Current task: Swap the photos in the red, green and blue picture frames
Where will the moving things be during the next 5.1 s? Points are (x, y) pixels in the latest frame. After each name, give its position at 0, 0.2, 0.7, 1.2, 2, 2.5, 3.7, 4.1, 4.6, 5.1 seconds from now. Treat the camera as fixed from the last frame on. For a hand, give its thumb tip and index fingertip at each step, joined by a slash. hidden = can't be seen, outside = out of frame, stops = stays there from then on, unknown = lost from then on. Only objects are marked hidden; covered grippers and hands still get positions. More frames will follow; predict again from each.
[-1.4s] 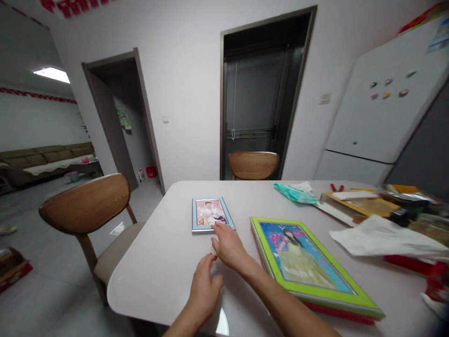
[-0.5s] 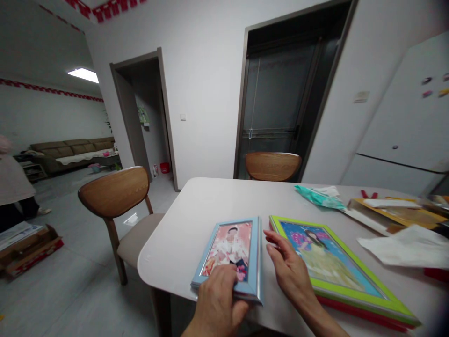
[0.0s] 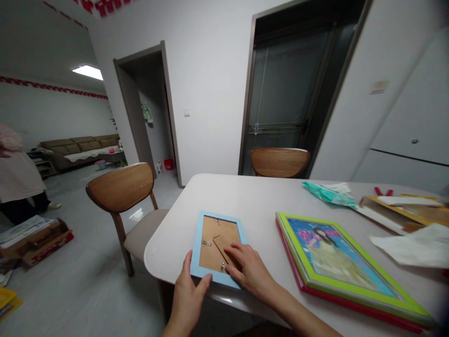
light blue picture frame: (220, 246) (222, 249) (224, 252) (224, 252) (224, 252) (224, 252) (234, 250) (236, 244) (234, 246) (235, 258)
brown backing board with stand: (220, 245) (222, 248) (224, 250) (224, 250) (224, 250) (224, 250) (180, 249) (176, 245) stops
pink portrait photo with cream backing sheet: hidden hidden hidden hidden hidden hidden (233, 247) (234, 242) (216, 224) (204, 248)
left hand: (206, 272)/(193, 251) (208, 278)/(196, 255) (218, 293)/(220, 281) (217, 295)/(219, 280) (219, 295)/(219, 281) (220, 291)/(220, 279) (157, 267)/(165, 250) (192, 266)/(193, 246) (212, 251)/(211, 231) (182, 271)/(181, 257)
right hand: (227, 265)/(224, 250) (231, 268)/(225, 256) (224, 268)/(221, 270) (208, 245)/(207, 247) (240, 244)/(232, 234) (239, 249)/(236, 243) (254, 249)/(253, 234) (256, 237)/(254, 222) (251, 240)/(253, 224) (258, 256)/(253, 242)

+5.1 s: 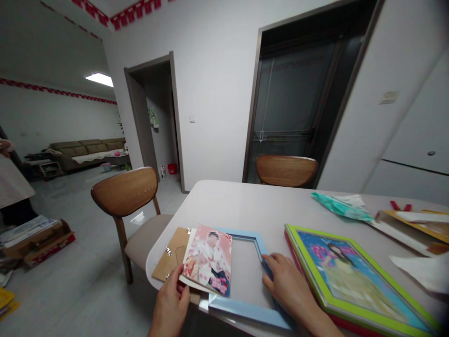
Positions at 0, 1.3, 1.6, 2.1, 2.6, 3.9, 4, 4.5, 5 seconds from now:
brown backing board with stand: (175, 256) (175, 256) (175, 256) (175, 256) (175, 256) (175, 256) (175, 256) (181, 266) (235, 267)
pink portrait photo with cream backing sheet: (208, 259) (242, 265) (256, 280) (251, 269) (247, 266) (238, 264) (240, 266) (240, 266) hidden
left hand: (186, 285)/(184, 268) (227, 282)/(229, 273) (245, 298)/(248, 295) (223, 285)/(217, 264) (242, 318)/(242, 288) (237, 317)/(246, 298) (221, 303)/(226, 279) (169, 297)/(173, 281) (221, 297)/(225, 280)
right hand: (267, 272)/(261, 256) (253, 242)/(240, 233) (248, 255)/(240, 250) (261, 246)/(263, 234) (255, 245)/(250, 241) (247, 265)/(245, 260) (245, 269)/(243, 261) (187, 307)/(188, 280) (262, 293)/(247, 276)

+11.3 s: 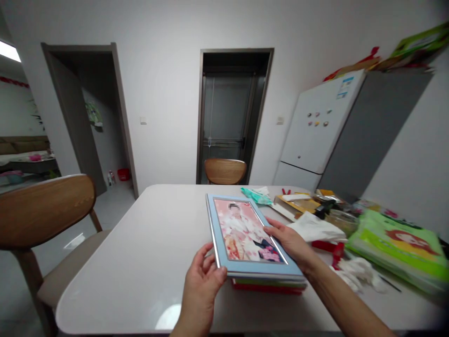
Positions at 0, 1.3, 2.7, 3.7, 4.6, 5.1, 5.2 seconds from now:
light blue picture frame: (247, 234) (185, 219) (177, 220) (185, 212) (186, 288) stops
pink portrait photo with cream backing sheet: (246, 232) (185, 217) (177, 219) (186, 210) hidden hidden hidden
green picture frame: (267, 282) (184, 241) (185, 216) stops
red picture frame: (267, 289) (187, 248) (176, 239) stops
left hand: (223, 263)/(213, 242) (167, 250)/(166, 228) (152, 202)/(170, 233) (172, 240)/(170, 219) (167, 274)/(177, 259) (160, 291)/(155, 265) (161, 294)/(156, 266)
right hand: (262, 228)/(257, 215) (204, 217)/(205, 215) (199, 202)/(196, 233) (195, 229)/(196, 218) outside/(162, 323) (165, 335)/(156, 315) (192, 294)/(185, 282)

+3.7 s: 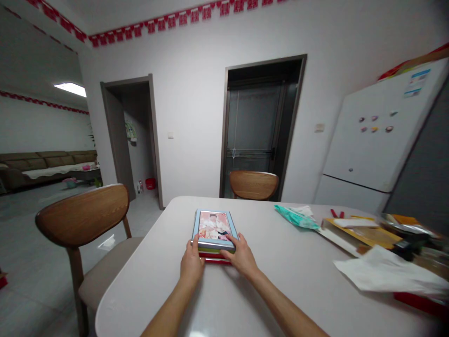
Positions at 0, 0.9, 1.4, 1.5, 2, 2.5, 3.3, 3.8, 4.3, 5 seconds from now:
light blue picture frame: (215, 228) (226, 328) (223, 323) stops
brown backing board with stand: hidden (230, 324) (223, 319) (221, 319) (222, 318) (222, 318) (222, 318) (222, 318) (222, 318) (217, 317)
left hand: (201, 259)/(198, 235) (204, 305)/(212, 286) (191, 319)/(185, 285) (192, 322)/(186, 287) (193, 324)/(188, 288) (191, 323)/(189, 289) (189, 326)/(188, 289) (190, 325)/(190, 289) (190, 324)/(189, 290) (194, 311)/(189, 286)
right hand: (226, 250)/(226, 236) outside outside (228, 334)/(219, 315) (243, 301)/(237, 297) (195, 312)/(194, 315) (215, 275)/(213, 277) (223, 335)/(212, 322) outside (225, 324)/(218, 305)

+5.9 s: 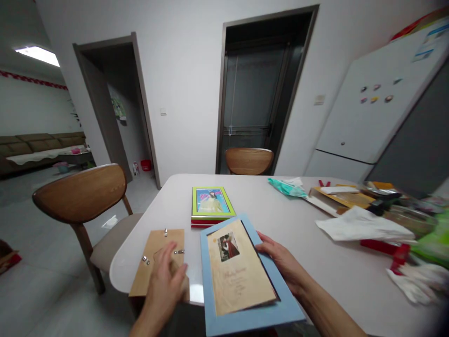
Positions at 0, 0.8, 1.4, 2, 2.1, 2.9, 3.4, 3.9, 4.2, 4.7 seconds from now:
light blue picture frame: (241, 271) (240, 270) (229, 266) stops
pink portrait photo with cream backing sheet: (239, 265) (192, 265) (193, 263) (237, 260) (249, 271) (235, 267) (233, 264) (231, 265) stops
left hand: (183, 265)/(176, 245) (174, 287)/(169, 266) (192, 298)/(205, 273) (211, 272)/(203, 253) (216, 285)/(208, 259) (231, 315)/(236, 291) (224, 302)/(232, 300) (223, 321)/(232, 309) (215, 321)/(228, 313) (207, 317)/(217, 293)
right hand: (254, 247)/(247, 230) (261, 254)/(259, 242) (226, 258)/(221, 251) (249, 244)/(242, 233) (254, 249)/(246, 235) (244, 260)/(241, 241) (250, 306)/(239, 267) (248, 291)/(241, 272) (250, 294)/(241, 274) (234, 280)/(230, 274)

